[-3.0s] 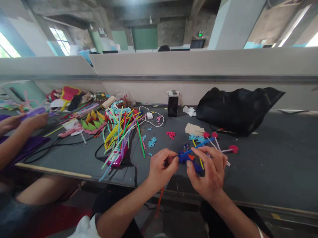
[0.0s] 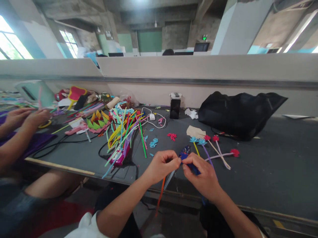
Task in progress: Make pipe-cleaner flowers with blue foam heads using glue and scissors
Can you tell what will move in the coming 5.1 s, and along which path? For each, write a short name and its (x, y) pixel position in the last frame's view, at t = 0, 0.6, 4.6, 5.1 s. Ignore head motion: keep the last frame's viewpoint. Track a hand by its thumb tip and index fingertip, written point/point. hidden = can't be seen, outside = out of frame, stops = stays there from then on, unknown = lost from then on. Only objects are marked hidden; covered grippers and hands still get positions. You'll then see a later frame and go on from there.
blue pipe cleaner: (181, 162) (185, 165) (151, 148) (148, 144)
left hand: (180, 159)/(176, 167) (186, 166)/(183, 170) (154, 128)/(156, 130) (154, 130)/(154, 131)
right hand: (185, 164)/(183, 168) (188, 166)/(190, 172) unknown

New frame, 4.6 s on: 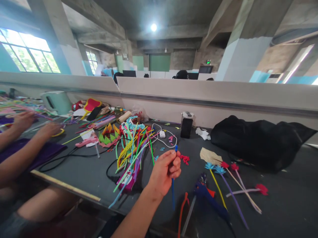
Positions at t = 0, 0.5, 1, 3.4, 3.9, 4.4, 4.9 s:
blue pipe cleaner: (174, 177) (171, 173) (188, 173) (157, 169) (163, 182) (180, 171) (183, 180)
scissors with red and yellow handles: hidden hidden hidden (165, 121) (187, 182) (196, 168) (200, 180)
left hand: (178, 154)/(179, 156) (178, 156)/(176, 157) (197, 173)/(198, 172) (160, 166)/(162, 167) (167, 167)/(172, 169) (192, 162)/(191, 165) (197, 174)/(194, 180)

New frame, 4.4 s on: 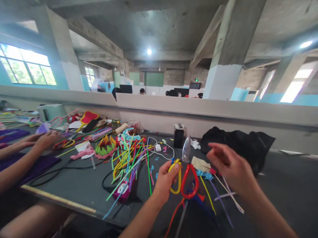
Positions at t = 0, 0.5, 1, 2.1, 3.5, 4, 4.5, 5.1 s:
blue pipe cleaner: (171, 173) (175, 183) (172, 175) (172, 179) (179, 182) (172, 180) (172, 181) (173, 175)
scissors with red and yellow handles: (184, 170) (190, 182) (190, 176) (187, 176) (192, 181) (185, 173) (186, 173) (200, 180)
left hand: (181, 164)/(181, 169) (186, 176)/(184, 183) (180, 164)/(175, 174) (179, 167)/(173, 175) (186, 176)/(185, 179) (178, 169)/(178, 173) (179, 169)/(181, 172) (178, 167)/(182, 170)
right hand: (204, 156)/(204, 147) (193, 177)/(191, 179) (200, 172)/(195, 171) (204, 182)/(196, 173) (201, 178)/(198, 175) unknown

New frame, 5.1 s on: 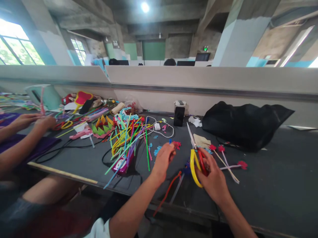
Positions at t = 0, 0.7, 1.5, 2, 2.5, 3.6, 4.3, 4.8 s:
blue pipe cleaner: (167, 153) (158, 156) (165, 162) (165, 162) (166, 163) (159, 159) stops
scissors with red and yellow handles: (196, 157) (212, 164) (211, 169) (213, 173) (214, 176) (237, 192) (236, 190) (244, 192)
left hand: (174, 146)/(178, 148) (162, 144)/(163, 146) (172, 152)/(171, 152) (173, 153)/(171, 153) (174, 154)/(173, 155) (164, 147)/(165, 149) stops
right hand: (195, 165)/(200, 149) (216, 170)/(219, 157) (204, 173)/(223, 158) (199, 175)/(208, 159) (198, 178)/(196, 164) (245, 201)/(245, 186) (242, 195)/(241, 186) (196, 177)/(194, 167)

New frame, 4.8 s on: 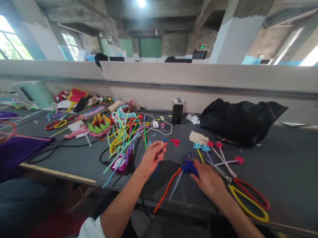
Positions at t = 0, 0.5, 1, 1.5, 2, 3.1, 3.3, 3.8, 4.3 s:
blue pipe cleaner: (159, 159) (161, 161) (173, 168) (183, 176) (172, 180) (167, 160) stops
blue hot glue gun: (190, 167) (223, 151) (205, 157) (198, 157) (226, 153) (203, 170) stops
left hand: (165, 144)/(166, 145) (169, 146)/(169, 148) (182, 155)/(181, 157) (195, 168)/(195, 169) (172, 182)/(173, 184) (177, 151)/(174, 154) (177, 151)/(175, 155) stops
right hand: (195, 173)/(193, 163) (215, 161)/(213, 163) (199, 164)/(198, 157) (202, 163)/(200, 148) (218, 153)/(221, 151) (196, 175)/(197, 175) stops

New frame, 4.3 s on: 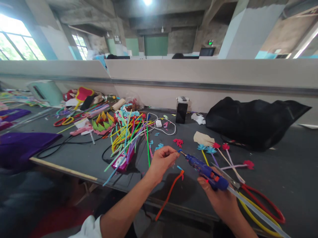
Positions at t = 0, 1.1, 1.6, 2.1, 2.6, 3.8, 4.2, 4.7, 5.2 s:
blue pipe cleaner: (169, 162) (169, 161) (165, 164) (167, 167) (176, 165) (168, 155) (169, 152) (167, 158) (174, 159)
blue hot glue gun: (208, 174) (209, 173) (195, 173) (193, 175) (194, 177) stops
scissors with red and yellow handles: (243, 192) (243, 192) (243, 192) (243, 192) (243, 192) (245, 189) (251, 185) (234, 179) (209, 165)
left hand: (181, 153)/(178, 158) (179, 153)/(176, 157) (175, 150)/(174, 152) (177, 151)/(176, 152) (181, 154)/(182, 157) (173, 153)/(173, 151) (175, 150)/(173, 151) (179, 146)/(177, 147) (182, 148)/(182, 149)
right hand: (200, 178)/(202, 177) (200, 176)/(203, 174) (197, 178)/(197, 172) (197, 182)/(198, 173) (197, 168)/(198, 153) (250, 200)/(250, 185) (257, 192)/(254, 180) (234, 184)/(238, 177) (210, 168)/(210, 162)

